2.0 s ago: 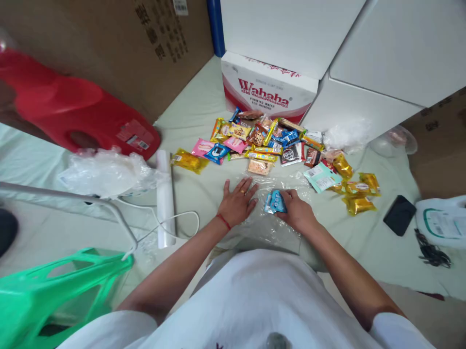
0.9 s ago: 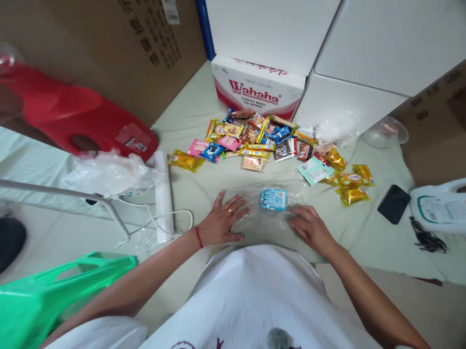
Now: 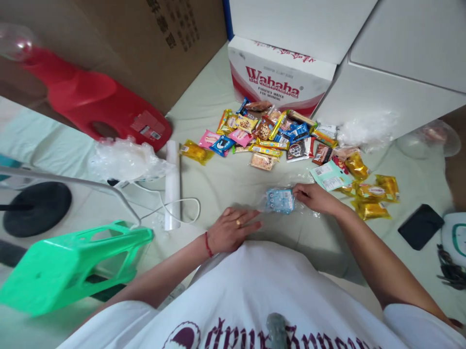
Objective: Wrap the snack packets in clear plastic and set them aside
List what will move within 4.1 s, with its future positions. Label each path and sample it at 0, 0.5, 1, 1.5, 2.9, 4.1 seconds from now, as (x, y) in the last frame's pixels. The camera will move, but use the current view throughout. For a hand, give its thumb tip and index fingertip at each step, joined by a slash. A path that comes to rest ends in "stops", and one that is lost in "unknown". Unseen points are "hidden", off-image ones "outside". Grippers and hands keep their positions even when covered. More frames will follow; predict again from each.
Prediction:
light blue snack packet: (280, 201) (281, 200) (278, 198) (272, 192) (272, 192) (281, 192)
clear plastic sheet: (280, 202) (272, 200) (268, 199) (271, 197) (269, 188) (281, 196)
left hand: (247, 232)/(260, 226) (246, 192)/(240, 209) (244, 195)/(242, 204) (246, 192)/(239, 181) (245, 184)/(244, 183) (274, 194)/(269, 187)
right hand: (295, 195)/(294, 199) (299, 195)/(291, 193) (283, 186)/(271, 183) (271, 172)/(273, 177) (271, 173)/(272, 175) (296, 197)/(301, 189)

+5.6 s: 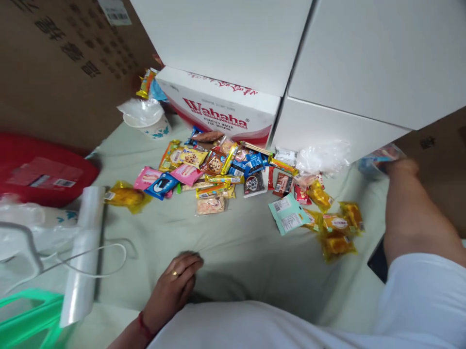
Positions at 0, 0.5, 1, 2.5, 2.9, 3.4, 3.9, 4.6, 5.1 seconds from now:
clear plastic sheet: hidden hidden hidden (221, 233) (223, 230) (223, 221) (216, 235) (227, 230) (208, 209)
left hand: (190, 274)/(207, 264) (162, 215)/(170, 215) (156, 104)/(146, 107) (194, 228)/(196, 229) (196, 222)/(210, 225) (219, 231)/(215, 233) (207, 223)/(206, 228) (202, 230)/(200, 229) (194, 211)/(192, 219)

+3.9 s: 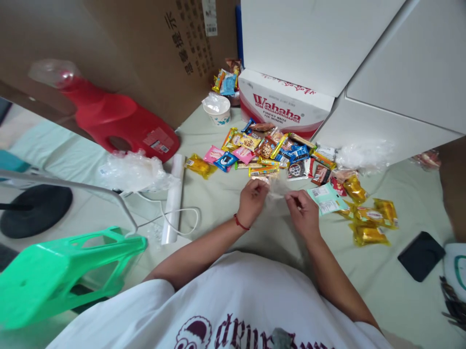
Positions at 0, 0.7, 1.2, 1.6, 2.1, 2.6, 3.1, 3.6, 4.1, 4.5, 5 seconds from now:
clear plastic sheet: (276, 197) (284, 195) (267, 180) (281, 182) (264, 178) (272, 191) (280, 214) (273, 212) (279, 215) (289, 217) (294, 229)
left hand: (271, 186)/(268, 191) (271, 188)/(264, 191) (257, 178)/(252, 185) (271, 189)/(266, 192) (261, 177)/(256, 182) (253, 171)/(252, 181) (266, 180)/(264, 189) (258, 187)/(254, 191) (254, 196)/(245, 186) (267, 195)/(273, 191) (272, 224)/(278, 209)
right hand: (287, 197)/(285, 200) (313, 202)/(314, 194) (289, 227)/(289, 232) (287, 187)/(291, 179) (299, 225)/(293, 228) (293, 215)/(297, 206) (286, 212)/(309, 184) (287, 208)/(293, 187) (311, 208)/(312, 210) (309, 220)/(312, 222) (334, 201)/(329, 194)

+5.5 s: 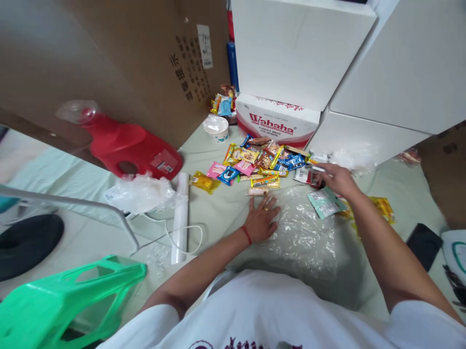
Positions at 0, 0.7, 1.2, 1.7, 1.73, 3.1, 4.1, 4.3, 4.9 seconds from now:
clear plastic sheet: (300, 233) (300, 233) (300, 233) (300, 233) (300, 233) (300, 233) (297, 236) (305, 232) (290, 226)
black and white snack packet: (303, 174) (301, 225) (292, 219) (292, 219) (292, 219) (292, 219) (292, 231) (296, 231) (291, 228)
brown snack packet with red ends: (259, 142) (259, 142) (259, 142) (255, 141) (254, 141) (289, 220) (293, 230) (298, 229) (292, 226)
left hand: (276, 224)/(280, 210) (280, 221)/(281, 205) (276, 216)/(281, 203) (277, 216)/(280, 202) (277, 216)/(280, 203) (278, 217)/(280, 203) (273, 253)/(295, 242) (286, 254)/(314, 244) (271, 238)/(275, 219)
right hand: (320, 173)/(313, 166) (306, 219)/(302, 219) (302, 206)/(299, 206) unknown

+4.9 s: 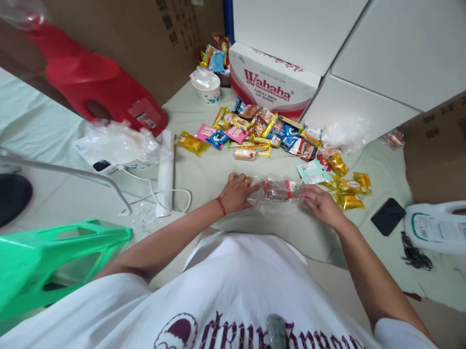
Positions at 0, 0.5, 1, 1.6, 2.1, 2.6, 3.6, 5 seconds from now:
clear plastic sheet: (277, 193) (277, 187) (278, 188) (279, 186) (280, 183) (268, 184) (276, 188) hidden
black and white snack packet: (277, 193) (278, 189) (278, 189) (273, 186) (274, 183) (268, 184) (275, 188) hidden
brown snack packet with red ends: (278, 191) (277, 186) (278, 187) (274, 184) (274, 182) (268, 183) (277, 188) hidden
left hand: (258, 201)/(263, 185) (247, 180)/(249, 179) (261, 200)/(264, 201) (249, 175)/(247, 182) (262, 171)/(248, 152) (256, 172)/(251, 153) (269, 180)/(263, 173) (223, 169)/(225, 168)
right hand: (304, 199)/(297, 198) (302, 179)/(302, 182) (303, 178)/(303, 182) (289, 172)/(279, 157) (279, 157)/(278, 160) (276, 184)/(270, 185) (293, 191)/(296, 186) unknown

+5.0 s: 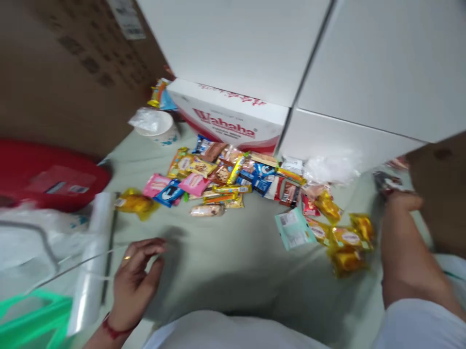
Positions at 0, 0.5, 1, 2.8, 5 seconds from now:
white paper cup: (158, 127) (161, 132) (206, 177) (250, 261) (421, 165)
brown bowl filled with snacks: (163, 96) (163, 96) (163, 96) (163, 96) (145, 122)
left hand: (165, 253)/(168, 251) (165, 145)/(152, 133) (186, 204)/(191, 201) (222, 294)/(229, 300) (163, 144)/(156, 142)

